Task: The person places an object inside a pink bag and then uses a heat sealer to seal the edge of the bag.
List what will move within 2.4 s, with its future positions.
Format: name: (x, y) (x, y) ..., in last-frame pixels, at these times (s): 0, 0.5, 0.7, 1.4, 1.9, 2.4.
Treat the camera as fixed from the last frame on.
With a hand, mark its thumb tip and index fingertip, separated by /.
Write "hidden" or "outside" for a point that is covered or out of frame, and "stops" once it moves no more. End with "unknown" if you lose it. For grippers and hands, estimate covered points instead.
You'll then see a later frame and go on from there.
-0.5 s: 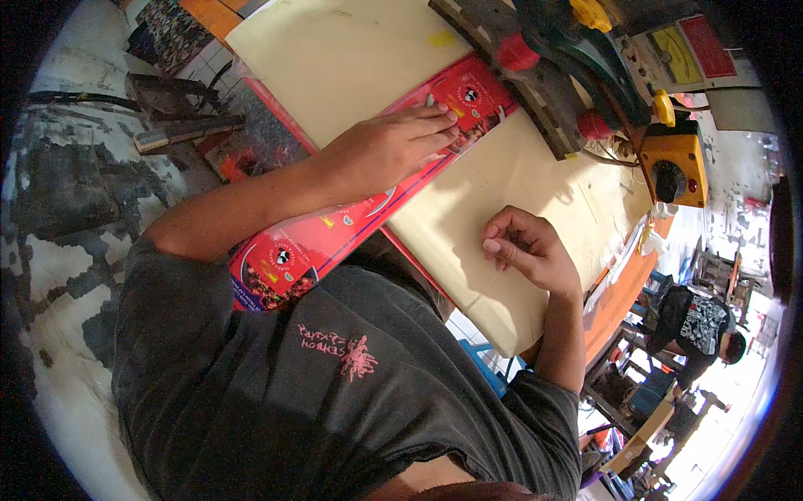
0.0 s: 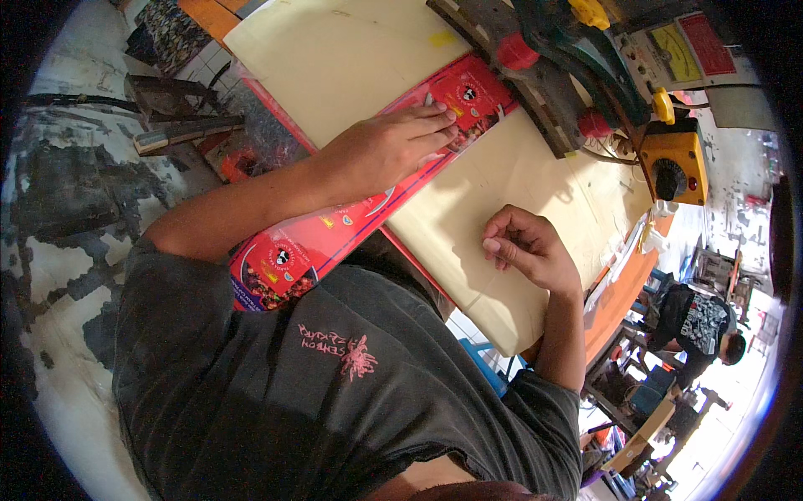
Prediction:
long pink printed plastic bag: (364, 200) (365, 200) (365, 200) (365, 177) (370, 172) (373, 182)
right hand: (491, 242)/(489, 240) (491, 242)/(489, 241) (491, 243)/(489, 241) (493, 244)/(489, 240) (491, 243)/(486, 239) (501, 230)/(495, 225)

